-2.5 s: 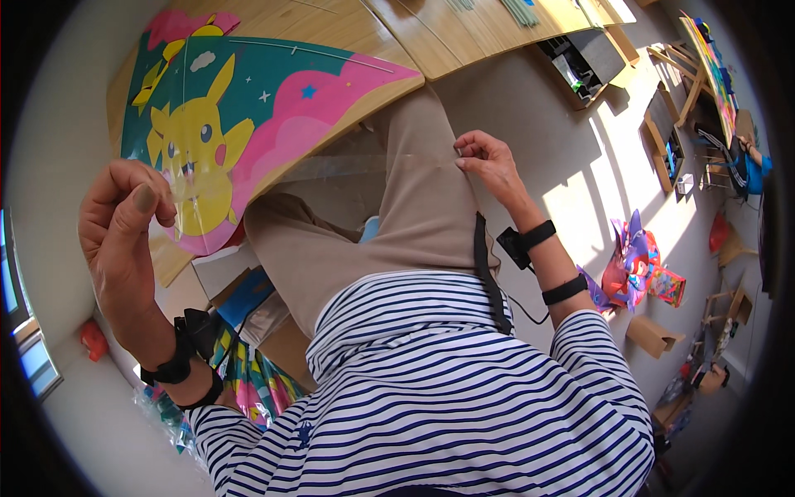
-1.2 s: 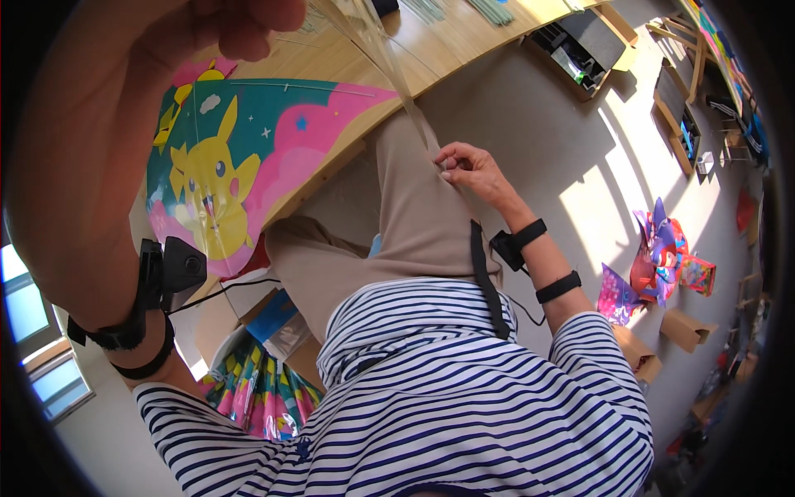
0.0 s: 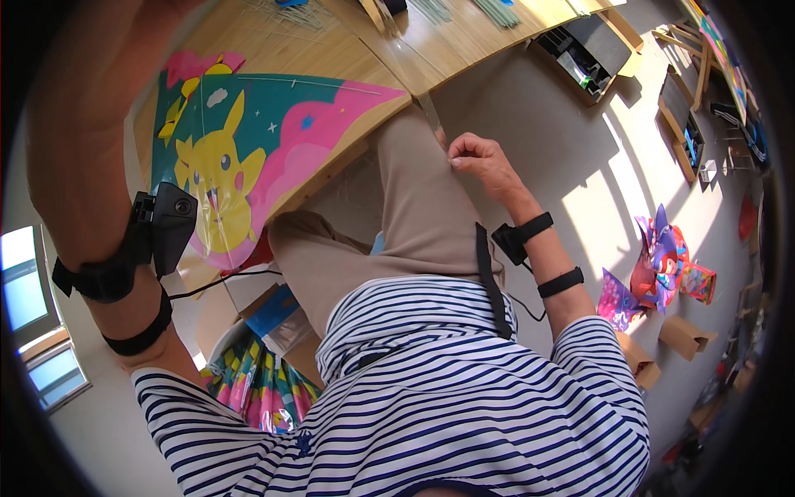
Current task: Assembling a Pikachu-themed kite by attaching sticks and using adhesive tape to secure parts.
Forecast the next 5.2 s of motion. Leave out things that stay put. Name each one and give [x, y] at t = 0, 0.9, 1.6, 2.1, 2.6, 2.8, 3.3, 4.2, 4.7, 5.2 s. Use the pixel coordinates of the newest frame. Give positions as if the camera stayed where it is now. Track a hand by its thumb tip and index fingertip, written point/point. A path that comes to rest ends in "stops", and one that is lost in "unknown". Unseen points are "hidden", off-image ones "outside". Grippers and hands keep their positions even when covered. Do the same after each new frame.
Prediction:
long strip of clear tape: [400, 62] [289, 97] [273, 79] [272, 79] [274, 79] [287, 75] [299, 81] [310, 84] [305, 82] [303, 81]
left hand: outside/[223, 13] [184, 100]/[183, 107] [168, 81]/[170, 84] [167, 77]/[170, 78] [170, 80]/[173, 83] [197, 71]/[196, 79] [227, 80]/[223, 85] [234, 79]/[228, 82] [223, 78]/[218, 81] [212, 70]/[208, 75]
right hand: [454, 161]/[454, 158] [431, 124]/[430, 109] [392, 82]/[388, 82] [393, 81]/[391, 81] [396, 83]/[396, 83] [417, 90]/[418, 88] [414, 92]/[416, 89] [413, 93]/[413, 90] [403, 92]/[405, 89] [403, 89]/[405, 87]

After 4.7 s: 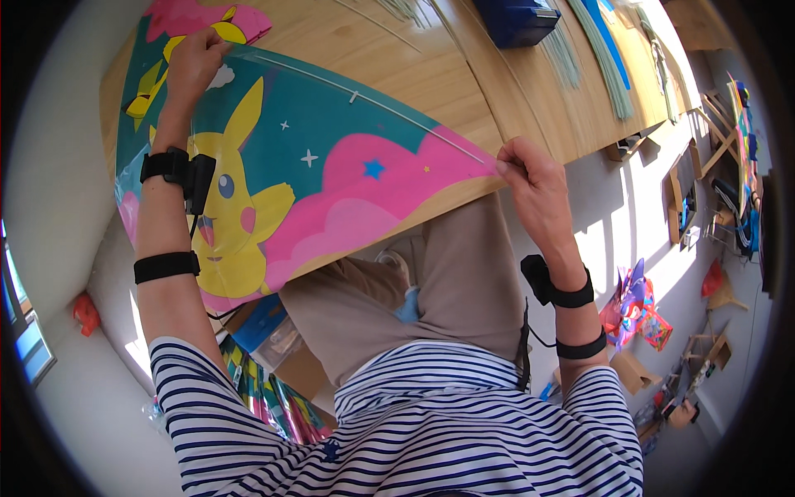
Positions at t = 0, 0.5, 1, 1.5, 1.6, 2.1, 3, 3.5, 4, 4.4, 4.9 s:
left hand: [228, 45]/[219, 47] [213, 32]/[206, 36] [216, 37]/[206, 45] [219, 39]/[210, 46] [220, 38]/[211, 46] [231, 44]/[223, 48] [244, 50]/[234, 55] [243, 50]/[233, 56] [244, 52]/[232, 60] [234, 62]/[220, 62] [266, 87]/[246, 62]

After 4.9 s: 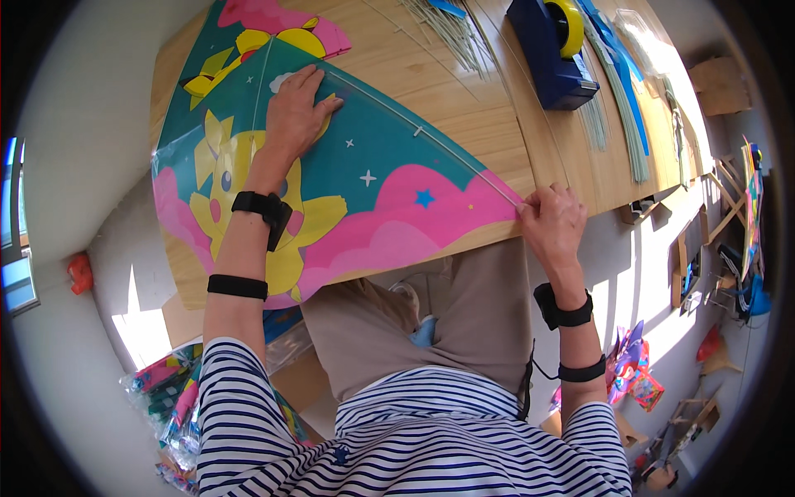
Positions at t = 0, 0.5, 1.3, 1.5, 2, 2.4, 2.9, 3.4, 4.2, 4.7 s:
long strip of clear tape: [422, 129] [423, 127] [372, 90] [360, 83] [411, 118] [413, 118] [420, 125] [423, 131] stops
left hand: [335, 101]/[320, 72] [344, 100]/[327, 71] [346, 101]/[328, 73] [344, 102]/[326, 74] [337, 98]/[322, 68] [385, 143]/[374, 100] [385, 150]/[374, 105] [381, 144]/[373, 102] [318, 225]/[287, 190] [324, 246]/[302, 213]
right hand: [528, 207]/[532, 208] [539, 214]/[548, 217] [349, 69]/[351, 65] [376, 88]/[378, 84] [450, 119]/[448, 121] [439, 125]/[437, 125] [477, 156]/[475, 156] [540, 210]/[538, 209] [499, 237]/[525, 195] [585, 82]/[593, 77]

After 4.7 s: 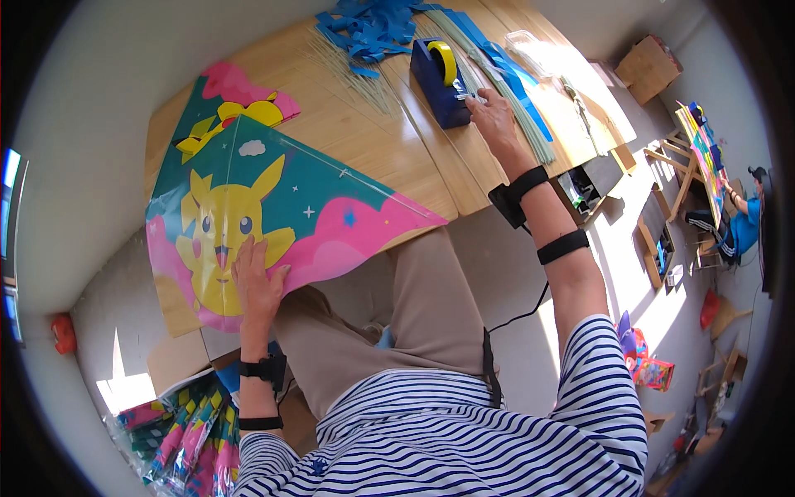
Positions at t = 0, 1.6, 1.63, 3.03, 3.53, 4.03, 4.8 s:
left hand: [281, 272]/[261, 245] [306, 285]/[294, 266] [306, 285]/[294, 267] [368, 228]/[350, 211] stops
right hand: [463, 100]/[473, 95] [463, 110]/[464, 115] [463, 111]/[463, 115] [352, 172]/[356, 170] [357, 170]/[361, 167] [357, 160]/[364, 155] [351, 165]/[354, 164]

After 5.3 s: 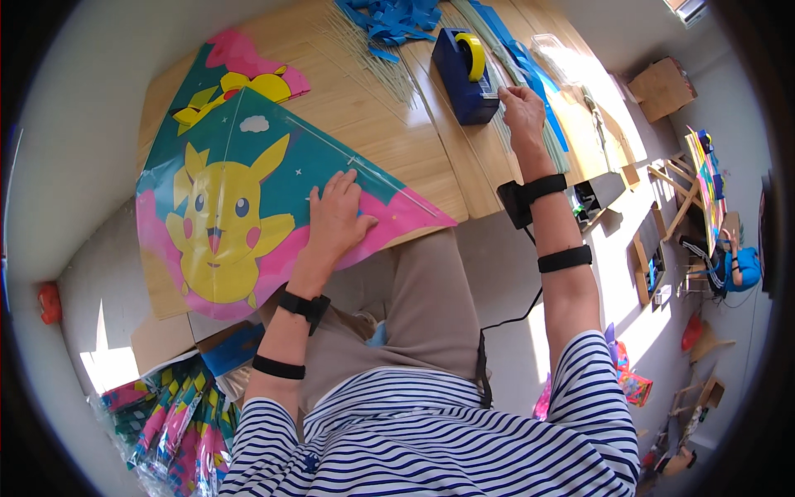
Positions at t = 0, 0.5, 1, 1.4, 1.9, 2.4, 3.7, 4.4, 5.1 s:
left hand: [369, 220]/[356, 191] [366, 223]/[352, 194] [368, 221]/[350, 206] [367, 222]/[352, 198] [366, 223]/[352, 199] [367, 223]/[353, 202] [371, 218]/[356, 204] [359, 210]/[347, 189] [365, 207]/[349, 183]
right hand: [497, 86]/[502, 91] [487, 82]/[488, 90] [484, 83]/[491, 92] [492, 91]/[491, 95] [500, 119]/[494, 126] [489, 105]/[490, 105] [402, 131]/[406, 135] [355, 148]/[357, 146] [355, 148]/[364, 140]

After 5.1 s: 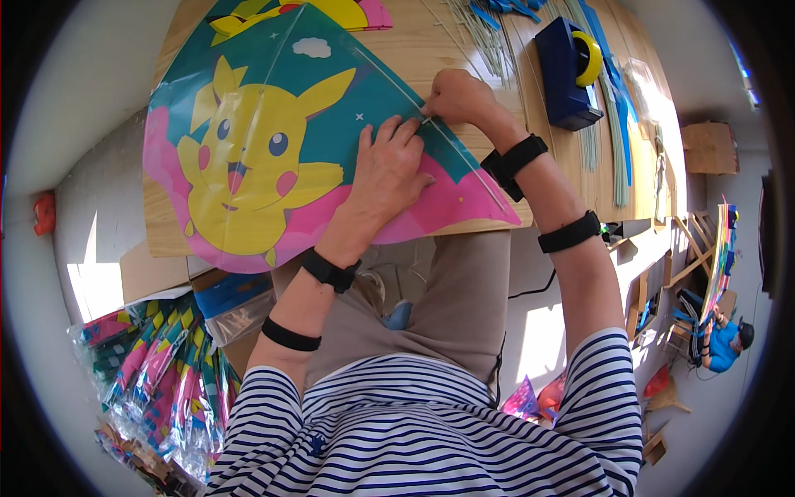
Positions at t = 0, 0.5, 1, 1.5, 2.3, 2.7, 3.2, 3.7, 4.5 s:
Pikachu kite: [282, 139] [282, 139] [282, 139] [276, 138] [296, 152] [345, 100] [293, 90] [290, 75] [297, 131]
left hand: [426, 179]/[415, 147] [426, 178]/[416, 147] [427, 177]/[419, 143] [362, 172]/[345, 133] [341, 251]/[309, 211] [455, 172]/[434, 124] [377, 75]/[368, 49] [358, 75]/[358, 51] [475, 191]/[474, 190]
right hand: [427, 107]/[438, 100] [430, 107]/[430, 106] [431, 100]/[430, 99] [447, 129]/[462, 117] [520, 80]/[521, 72] outside [360, 62]/[356, 56] [357, 176]/[352, 146] [404, 182]/[396, 153]

